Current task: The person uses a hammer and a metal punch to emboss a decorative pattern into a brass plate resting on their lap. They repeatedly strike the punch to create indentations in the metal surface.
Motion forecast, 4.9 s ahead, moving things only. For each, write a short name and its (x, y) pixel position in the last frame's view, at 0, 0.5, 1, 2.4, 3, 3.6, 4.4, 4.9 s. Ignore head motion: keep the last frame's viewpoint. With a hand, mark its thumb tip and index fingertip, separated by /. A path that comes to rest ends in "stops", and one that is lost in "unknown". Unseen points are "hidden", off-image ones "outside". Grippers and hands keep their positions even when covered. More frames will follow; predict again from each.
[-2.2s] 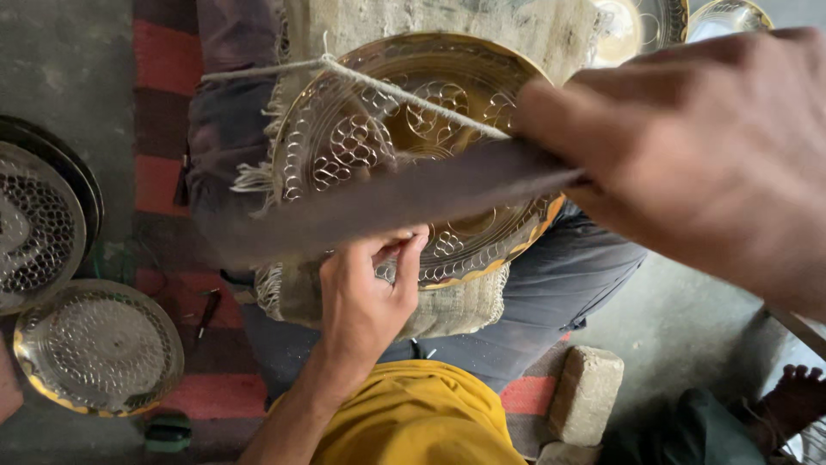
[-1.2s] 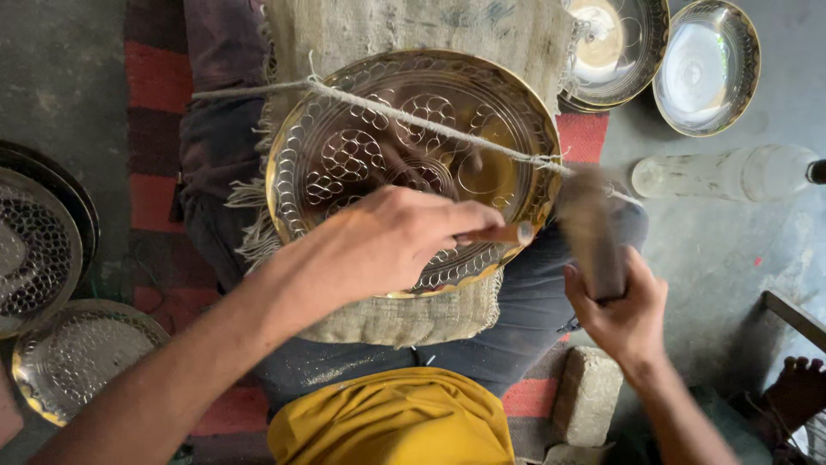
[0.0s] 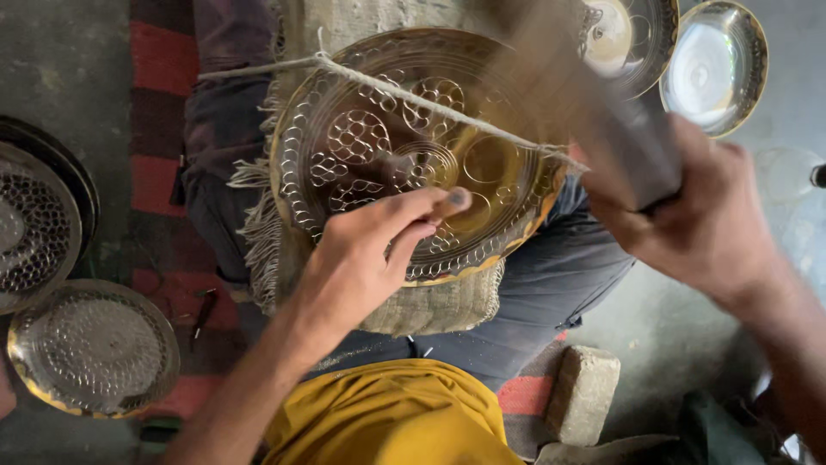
dark wooden mallet bar: (596, 103) (436, 169) (363, 173) (585, 182) (620, 272) (620, 221) (311, 158) (395, 106)
wooden-handled metal punch: (441, 208) (391, 222) (374, 231) (478, 205) (518, 257) (494, 218) (372, 221) (441, 229)
left hand: (434, 226)/(443, 188) (416, 228)/(396, 217) (413, 228)/(383, 216) (455, 232)/(480, 208) (443, 221)/(512, 236) (435, 213)/(484, 200) (412, 226)/(384, 210) (442, 203)/(449, 175)
right hand: (598, 195)/(627, 159) (570, 155)/(566, 129) (531, 155)/(522, 93) (587, 236)/(615, 222) (560, 272)/(560, 283) (600, 233)/(610, 234) (566, 159)/(533, 113) (588, 198)/(594, 136)

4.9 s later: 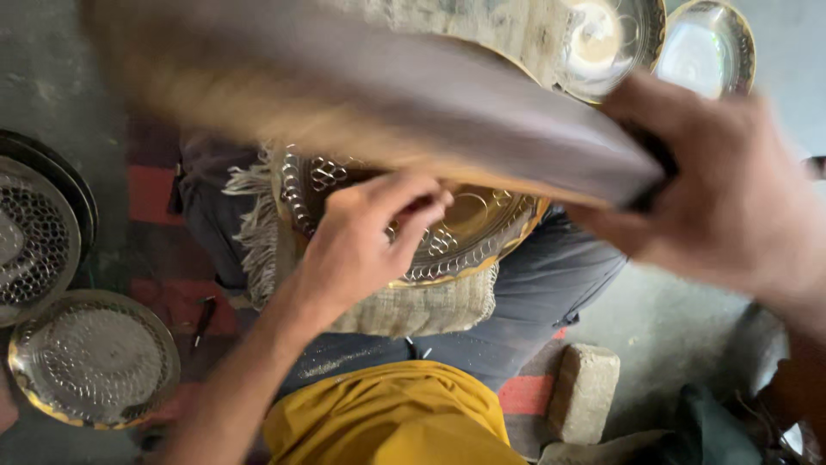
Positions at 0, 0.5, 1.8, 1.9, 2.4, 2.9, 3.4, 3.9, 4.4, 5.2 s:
dark wooden mallet bar: (387, 110) (736, 240) (605, 168) (749, 115) (510, 132) (593, 137) (658, 227) (625, 100) (697, 122) (708, 122)
wooden-handled metal punch: (437, 230) (514, 237) (474, 218) (482, 217) (412, 216) (486, 213) (492, 227) (317, 215) (284, 168) (487, 201)
left hand: (437, 205)/(443, 176) (439, 220)/(513, 212) (432, 223)/(470, 191) (434, 224)/(474, 199) (418, 230)/(415, 202) (440, 223)/(477, 194) (432, 220)/(490, 204) (364, 190)/(347, 176) (360, 120)/(302, 107) (440, 212)/(486, 179)
right hand: (580, 196)/(584, 135) (615, 233)/(626, 246) (645, 214)/(684, 206) (639, 217)/(667, 213) (610, 193)/(646, 157) (586, 239)/(617, 211) (607, 250)/(634, 265) (547, 201)/(573, 192) (551, 217)/(580, 191) (597, 221)/(607, 217)

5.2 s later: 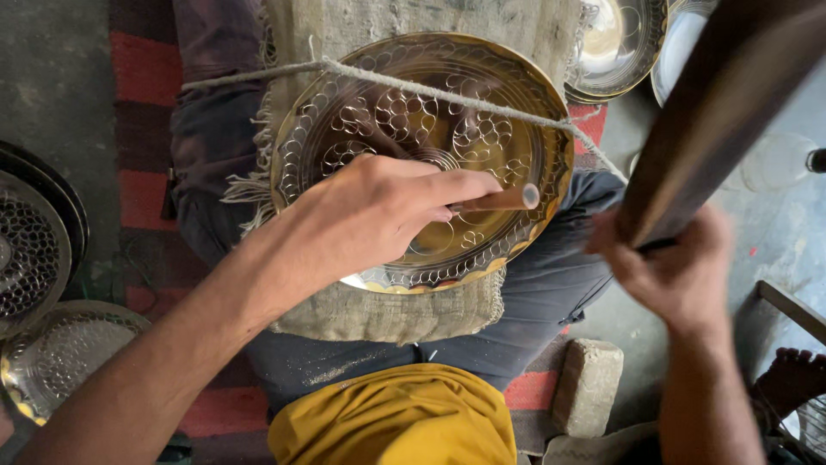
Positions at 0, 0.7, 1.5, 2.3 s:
dark wooden mallet bar: (716, 116) (546, 175) (558, 138) (681, 231)
wooden-handled metal punch: (493, 201) (473, 205) (465, 194) (487, 202)
left hand: (444, 213)/(492, 179) (439, 216)/(480, 178) (414, 196)/(455, 175) (455, 228)/(495, 189)
right hand: (602, 219)/(612, 214) (614, 217)/(634, 202) (573, 219)/(615, 208) (565, 246)/(576, 251)

